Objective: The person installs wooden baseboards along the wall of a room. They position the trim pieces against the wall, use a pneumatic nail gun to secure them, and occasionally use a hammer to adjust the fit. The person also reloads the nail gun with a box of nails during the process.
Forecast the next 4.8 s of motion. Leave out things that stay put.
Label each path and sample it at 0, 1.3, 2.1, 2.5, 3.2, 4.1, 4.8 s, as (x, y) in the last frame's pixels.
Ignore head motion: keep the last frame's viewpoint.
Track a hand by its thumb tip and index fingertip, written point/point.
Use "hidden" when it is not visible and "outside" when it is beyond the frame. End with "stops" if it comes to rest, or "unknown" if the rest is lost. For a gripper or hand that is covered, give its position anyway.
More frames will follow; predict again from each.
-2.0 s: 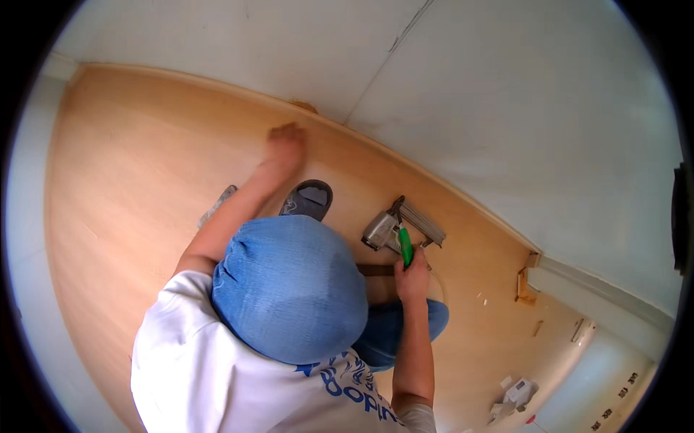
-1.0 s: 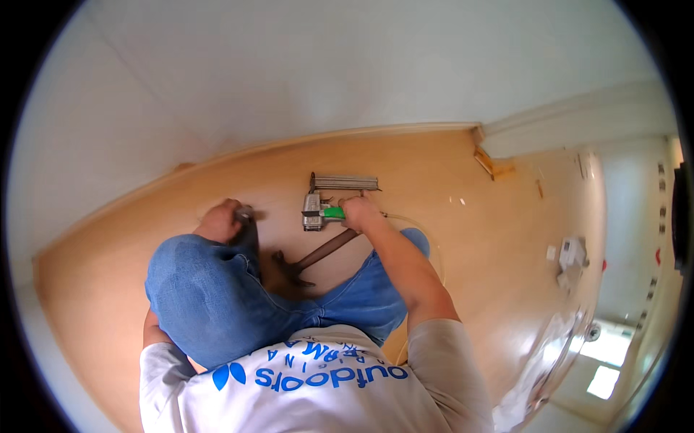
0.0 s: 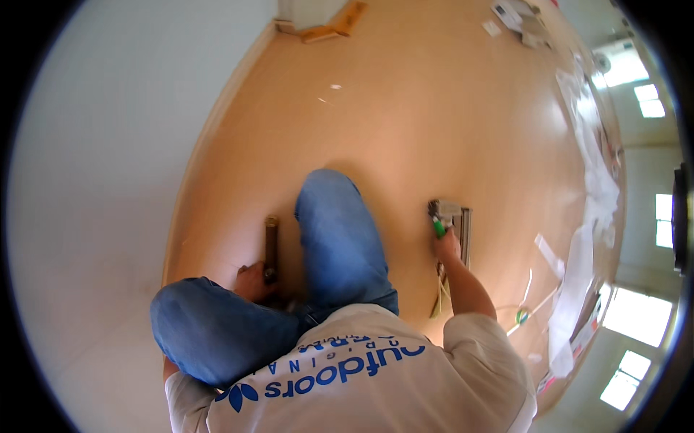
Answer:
silver pneumatic nail gun: (450, 220) (485, 181) (445, 86) (444, 86) (434, 65) stops
green utility knife: (438, 226) (476, 190) (450, 104) (448, 108) (397, 97) (351, 114) (351, 114)
claw hammer with brown handle: (271, 254) (368, 70) (380, 67) (364, 54) stops
worn metal putty knife: hidden (355, 73) (340, 51) (360, 23) (333, 23) stops
left hand: (279, 286)/(264, 269) (348, 90)/(351, 77) (370, 80)/(369, 74) (371, 55)/(369, 54) (293, 65)/(293, 64) (291, 64)/(291, 62) (291, 49)/(291, 33)
right hand: (437, 236)/(447, 231) (479, 203)/(485, 197) (450, 110)/(452, 98) (448, 112)/(451, 103) (407, 95)/(415, 94) (303, 36)/(308, 41) (302, 37)/(310, 42)

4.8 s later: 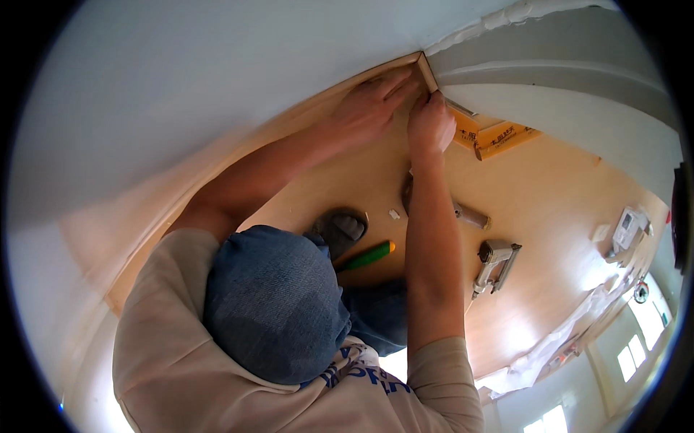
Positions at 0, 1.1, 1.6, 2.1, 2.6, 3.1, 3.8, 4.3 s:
silver pneumatic nail gun: (498, 262) (498, 262) (498, 257) (453, 211) (416, 141) (417, 139) (419, 140) (400, 183)
left hand: (391, 107)/(412, 86) (394, 93)/(424, 73) (399, 79)/(424, 67) (404, 85)/(428, 67) (409, 96)/(424, 68) (409, 95)/(423, 67) (411, 96)/(422, 67) (411, 89)/(419, 60)
right hand: (424, 93)/(427, 106) (482, 236)/(498, 230) (481, 270)/(495, 263) (440, 243)/(464, 215) (381, 163)/(402, 125) (375, 155)/(402, 118) (374, 154)/(399, 124) (374, 219)/(396, 175)

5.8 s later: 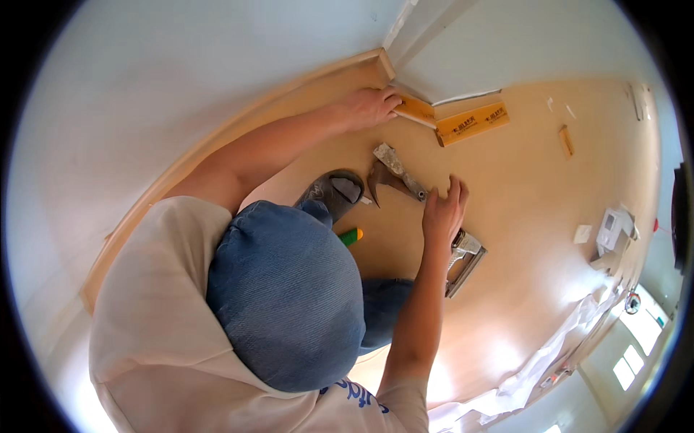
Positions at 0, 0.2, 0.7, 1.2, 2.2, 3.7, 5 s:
silver pneumatic nail gun: (463, 258) (463, 258) (463, 258) (463, 258) (463, 258) (470, 250) (435, 145)
medium baseboard piece with orange printed back: (415, 109) (412, 104) (419, 96) (419, 96) (426, 98) (418, 90) (413, 92)
left hand: (391, 114)/(396, 101) (395, 104)/(390, 94) (390, 93)/(379, 87) (391, 89)/(379, 88) (422, 98)/(419, 108) (397, 113)/(414, 100) (381, 116)/(384, 109)
right hand: (435, 189)/(453, 175) (429, 123)/(432, 109) (435, 111)/(444, 108) (432, 108)/(441, 109) (434, 107)/(443, 104) (450, 257)/(476, 253) (433, 163)/(434, 144)

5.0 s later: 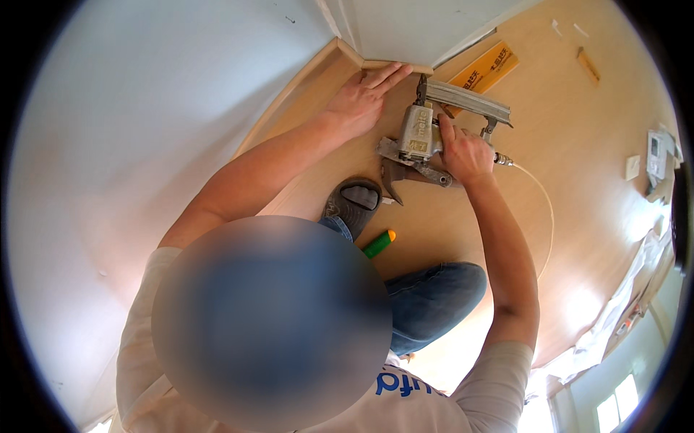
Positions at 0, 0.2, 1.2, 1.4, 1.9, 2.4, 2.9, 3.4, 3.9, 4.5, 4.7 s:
silver pneumatic nail gun: (439, 121) (440, 121) (452, 197) (414, 180) (380, 154) (387, 169) (383, 174) (383, 158) stops
medium baseboard piece with orange printed back: (398, 67) (399, 66) (411, 78) stops
left hand: (373, 106)/(374, 96) (371, 107)/(372, 98) (360, 100)/(373, 84) (351, 91)/(355, 70) (358, 80)/(356, 71) (357, 73)/(346, 75) (359, 55)/(358, 66) (371, 51)/(374, 70) (373, 61)/(373, 83) (366, 63)/(370, 84) (363, 60)/(371, 81)
right hand: (449, 138)/(444, 117) (449, 138)/(445, 119) (472, 205)/(465, 185) (432, 186)/(426, 169) (390, 159)/(390, 142) (393, 162)/(399, 141) (414, 166)/(408, 150) (400, 153)/(386, 139) (395, 156)/(386, 143) (400, 148)/(395, 136) (400, 154)/(392, 141)

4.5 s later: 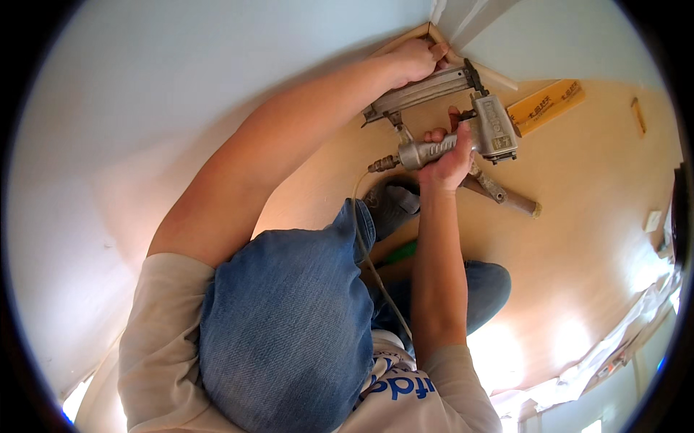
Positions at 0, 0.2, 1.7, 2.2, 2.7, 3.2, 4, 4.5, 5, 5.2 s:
silver pneumatic nail gun: (453, 116) (448, 120) (441, 126) (448, 129) (539, 284) (523, 297) stops
short wooden baseboard piece: (440, 39) (440, 37) (447, 50) (448, 50) (443, 48) (445, 50) (449, 53) (450, 53) (447, 59) (447, 59)
left hand: (448, 46)/(445, 66) (446, 43)/(445, 64) (451, 59)/(448, 80) (451, 52)/(446, 68) (446, 53)/(440, 73) (453, 71)/(436, 65) (445, 69)/(434, 66) (444, 72)/(436, 65) (437, 87)/(445, 76) (449, 111)/(456, 94)
right hand: (464, 121)/(459, 112) (461, 128)/(455, 116) (454, 133)/(446, 124) (462, 131)/(454, 124) (552, 300)/(539, 304) (533, 313)/(529, 307) (533, 314)/(528, 309) (535, 313)/(524, 312) (534, 311)/(528, 307) (536, 312)/(533, 304)

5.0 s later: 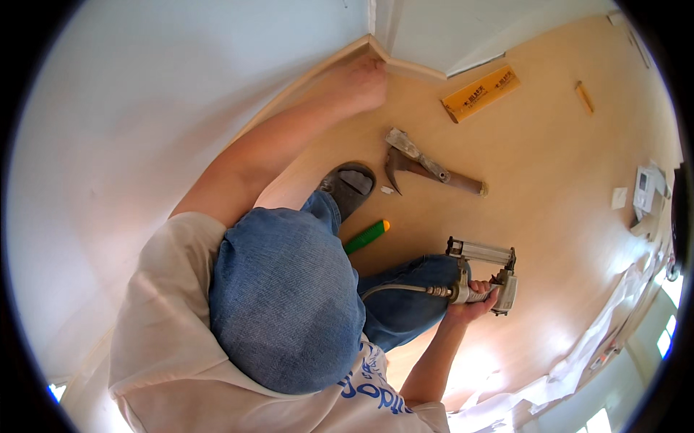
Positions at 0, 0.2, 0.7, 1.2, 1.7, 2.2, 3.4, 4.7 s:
silver pneumatic nail gun: (484, 276) (484, 276) (484, 276) (484, 277) (480, 279) (481, 280) (471, 285) (533, 277)
green utility knife: (365, 237) (365, 237) (365, 237) (365, 237) (365, 237) (365, 237) (449, 169) hidden
claw hammer with brown handle: (427, 172) (427, 172) (427, 172) (427, 172) (427, 172) (436, 158) (429, 187) hidden
worn metal putty knife: (416, 155) (416, 155) (416, 155) (416, 155) (426, 165) (428, 146) hidden hidden
left hand: (375, 83)/(383, 73) (387, 104)/(395, 89) (408, 107)/(400, 78) (387, 89)/(385, 66) (416, 156)/(431, 129) (410, 153)/(418, 135) (402, 186)/(425, 157) (415, 135)/(412, 113)
right hand: (498, 289)/(490, 287) (499, 290)/(495, 283) (505, 290)/(497, 279) (505, 292)/(496, 282) (501, 296)/(493, 287) (497, 295)/(490, 285) (484, 300)/(478, 287) (521, 279)/(538, 275)

